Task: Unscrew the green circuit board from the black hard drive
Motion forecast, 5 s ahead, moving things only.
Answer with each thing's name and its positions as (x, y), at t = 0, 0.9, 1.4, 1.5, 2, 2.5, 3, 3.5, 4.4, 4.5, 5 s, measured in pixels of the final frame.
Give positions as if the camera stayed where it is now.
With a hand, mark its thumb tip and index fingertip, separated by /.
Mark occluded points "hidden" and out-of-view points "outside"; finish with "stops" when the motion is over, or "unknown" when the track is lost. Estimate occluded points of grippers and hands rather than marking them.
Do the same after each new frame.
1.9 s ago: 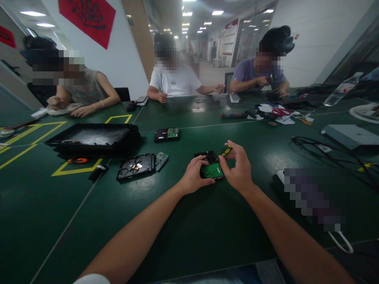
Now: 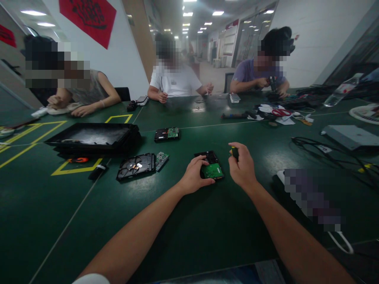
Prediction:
yellow and black screwdriver: (235, 153) (219, 166) (219, 167) (219, 165) (233, 149) (229, 149) (231, 149) (224, 152) stops
right hand: (231, 156)/(229, 144) (215, 166)/(213, 167) (215, 167)/(213, 166) (216, 166)/(213, 161) (228, 153)/(229, 142) (226, 155)/(228, 138) (225, 155)/(235, 137) (219, 159)/(227, 141) stops

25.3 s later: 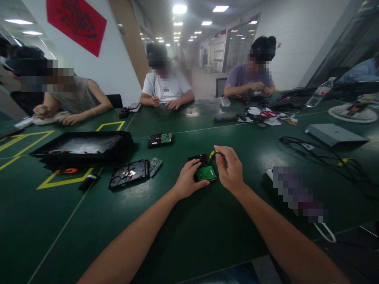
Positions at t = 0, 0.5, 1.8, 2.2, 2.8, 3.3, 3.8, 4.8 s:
yellow and black screwdriver: (213, 154) (213, 152) (206, 157) (206, 158) (205, 158) (205, 156) (205, 158) (201, 156)
right hand: (219, 156)/(214, 147) (210, 153)/(206, 149) (204, 156)/(205, 157) (202, 149)/(200, 157) (200, 152)/(203, 154) (202, 148)/(199, 154) (202, 150)/(203, 152) (198, 149)/(195, 152)

